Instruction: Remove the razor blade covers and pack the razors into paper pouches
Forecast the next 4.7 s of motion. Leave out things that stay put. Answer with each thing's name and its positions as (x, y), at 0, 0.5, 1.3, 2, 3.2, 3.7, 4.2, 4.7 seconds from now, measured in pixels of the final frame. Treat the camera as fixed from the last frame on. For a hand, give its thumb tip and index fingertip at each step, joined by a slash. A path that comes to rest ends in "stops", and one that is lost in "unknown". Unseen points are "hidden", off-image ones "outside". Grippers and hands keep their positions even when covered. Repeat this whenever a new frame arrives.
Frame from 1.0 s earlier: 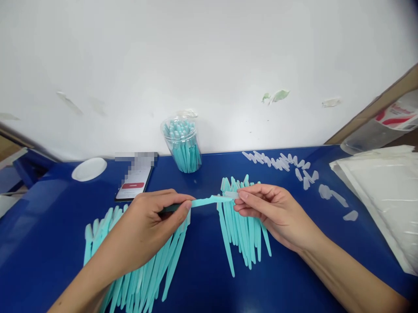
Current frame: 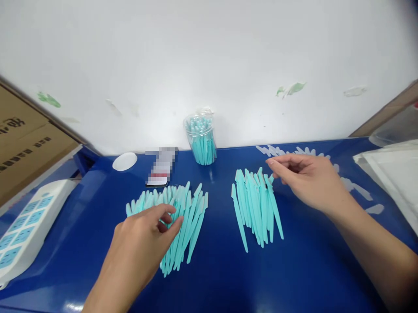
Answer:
turquoise eyebrow razor: (239, 217) (239, 217) (211, 179) (211, 177) (207, 186) (217, 196) hidden hidden
translucent blade cover: hidden (261, 150) (250, 161) (250, 175) (246, 181) (243, 190) hidden hidden
translucent blade cover: hidden hidden hidden hidden hidden hidden (266, 152) (276, 150)
left hand: (184, 215)/(177, 215) (235, 226)/(226, 237) (201, 184)/(205, 184) (197, 187)/(211, 173) (200, 187)/(202, 187) (214, 199)/(217, 200) (179, 225)/(171, 225) (243, 192)/(235, 191)
right hand: (268, 163)/(268, 170) (258, 152)/(261, 147) (251, 154)/(252, 156) (257, 170)/(258, 174) (255, 176)/(254, 178) (247, 187)/(247, 188) (265, 154)/(269, 152) (266, 161)/(269, 162)

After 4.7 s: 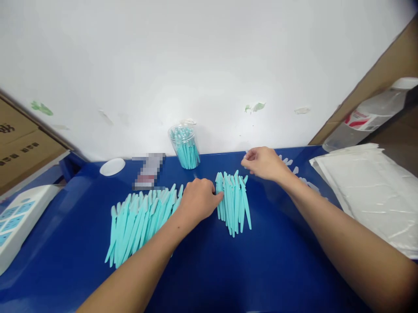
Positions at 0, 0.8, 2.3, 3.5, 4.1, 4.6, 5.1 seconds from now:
turquoise eyebrow razor: (218, 196) (194, 184) (196, 186) hidden hidden hidden hidden
turquoise eyebrow razor: hidden hidden hidden (219, 198) (215, 195) (203, 178) (199, 191)
translucent blade cover: (248, 155) (221, 175) (222, 178) hidden hidden hidden hidden
translucent blade cover: hidden hidden hidden hidden (245, 160) (230, 173) (222, 180)
left hand: (220, 192)/(215, 191) (191, 181)/(192, 186) (191, 191)/(198, 185) unknown
right hand: (240, 164)/(243, 165) (226, 170)/(225, 175) (229, 172)/(226, 178) (251, 159)/(254, 156) (237, 163)/(240, 158) (231, 167)/(233, 170) (225, 176)/(226, 179)

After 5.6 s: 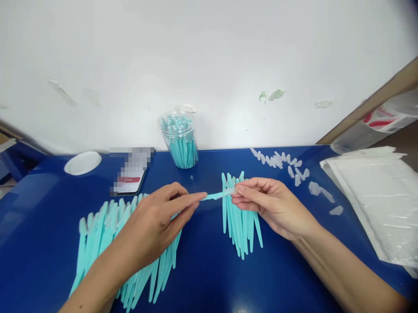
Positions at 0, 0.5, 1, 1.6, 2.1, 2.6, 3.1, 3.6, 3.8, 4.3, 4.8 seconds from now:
turquoise eyebrow razor: (201, 199) (193, 198) (204, 212) hidden hidden hidden hidden hidden hidden hidden hidden
turquoise eyebrow razor: hidden hidden (225, 204) (225, 204) (225, 204) (221, 203) (189, 194) (193, 201) (203, 207) (162, 207) hidden
translucent blade cover: (229, 192) (230, 191) (223, 202) hidden hidden hidden hidden hidden hidden hidden hidden
translucent blade cover: hidden hidden hidden hidden (254, 152) (257, 156) (235, 183) (228, 192) (224, 199) (176, 184) hidden
left hand: (193, 205)/(208, 195) (191, 202)/(195, 201) (209, 213)/(212, 218) (192, 223)/(177, 226) (233, 207)/(222, 220) (226, 209)/(219, 218) (190, 195)/(189, 196) (195, 204)/(191, 211) (207, 205)/(205, 211) (169, 215)/(163, 216) (218, 225)/(208, 230)
right hand: (237, 187)/(236, 189) (237, 188)/(237, 190) (229, 199)/(227, 196) (269, 156)/(270, 156) (253, 155)/(258, 149) (250, 160)/(253, 156) (240, 178)/(236, 179) (234, 188)/(232, 187) (231, 193)/(228, 193) (243, 183)/(239, 175) (267, 154)/(265, 153)

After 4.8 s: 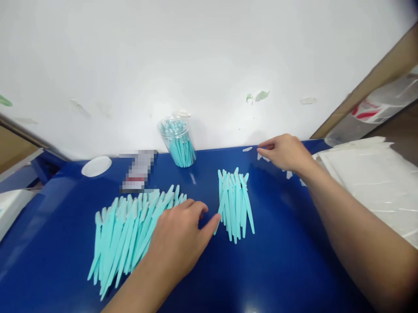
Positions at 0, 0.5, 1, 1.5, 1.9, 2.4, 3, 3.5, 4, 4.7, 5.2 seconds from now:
turquoise eyebrow razor: (221, 208) (207, 199) (185, 188) (193, 190) (196, 198) (142, 221) hidden hidden hidden hidden hidden
turquoise eyebrow razor: hidden hidden hidden hidden hidden (220, 196) (220, 196) (213, 207) (190, 194) (205, 200) (188, 194)
translucent blade cover: (248, 150) (242, 152) (217, 186) (218, 190) (218, 193) (157, 197) hidden hidden hidden hidden hidden
translucent blade cover: hidden hidden hidden hidden hidden hidden (256, 156) (240, 172) (224, 189) (224, 192) (231, 187)
left hand: (212, 214)/(204, 219) (205, 205)/(204, 211) (177, 193)/(190, 183) (185, 198)/(197, 189) (189, 208)/(200, 200) (139, 232)/(144, 219) (226, 205)/(216, 210) (216, 199)/(210, 211) (188, 191)/(186, 196) (209, 197)/(207, 200) (190, 200)/(192, 193)
right hand: (259, 150)/(258, 149) (240, 156)/(239, 152) (222, 190)/(215, 191) (221, 194)/(215, 196) (221, 200)/(212, 199) (256, 159)/(253, 153) (259, 157)/(254, 159) (239, 167)/(238, 174) (228, 182)/(224, 190) (224, 187)/(218, 176) (232, 182)/(227, 178)

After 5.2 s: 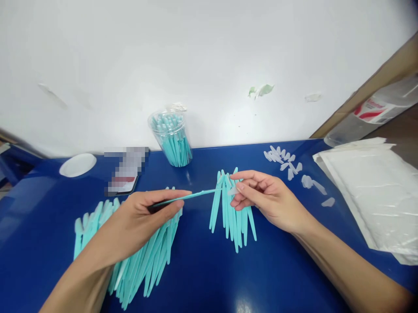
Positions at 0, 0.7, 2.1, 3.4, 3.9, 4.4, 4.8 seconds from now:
turquoise eyebrow razor: (184, 197) (199, 208) hidden hidden hidden hidden hidden
turquoise eyebrow razor: (214, 202) (214, 202) (215, 205) (202, 172) (205, 174) (206, 176) (184, 180)
translucent blade cover: (233, 191) (222, 205) hidden hidden hidden hidden hidden
translucent blade cover: hidden hidden hidden (207, 186) (212, 182) (212, 180) (231, 178)
left hand: (186, 206)/(189, 197) (200, 210)/(206, 205) (215, 211)/(211, 223) (202, 174)/(206, 175) (202, 177)/(208, 179) (203, 179)/(209, 179) (175, 189)/(182, 180)
right hand: (235, 186)/(228, 181) (226, 196)/(220, 189) (261, 157)/(263, 155) (204, 184)/(202, 188) (208, 180)/(206, 187) (211, 174)/(213, 185) (236, 170)/(234, 172)

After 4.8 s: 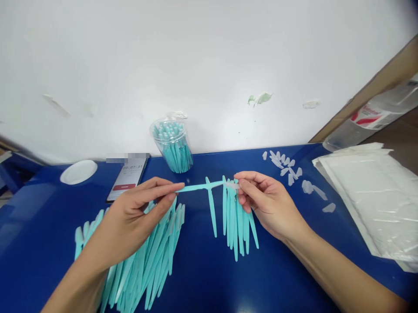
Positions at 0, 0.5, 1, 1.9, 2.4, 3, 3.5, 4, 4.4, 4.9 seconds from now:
turquoise eyebrow razor: (186, 189) (190, 194) (190, 196) (189, 196) (189, 195) (171, 218) hidden hidden hidden hidden
turquoise eyebrow razor: (212, 207) (212, 207) (212, 207) (212, 207) (212, 207) (212, 207) (212, 207) (206, 212) (188, 216) (183, 210)
translucent blade cover: (233, 185) (230, 192) (228, 192) (228, 190) (226, 192) (193, 194) hidden hidden hidden hidden
left hand: (177, 197)/(184, 188) (179, 201)/(193, 192) (179, 201)/(187, 195) unknown
right hand: (238, 177)/(235, 179) (234, 184)/(230, 182) (235, 183)/(229, 179) (235, 184)/(230, 179) (233, 185)/(229, 180) (234, 186)/(229, 179) (266, 169)/(265, 171) (267, 158)/(268, 154) (261, 154)/(266, 151) (263, 158)/(263, 152)

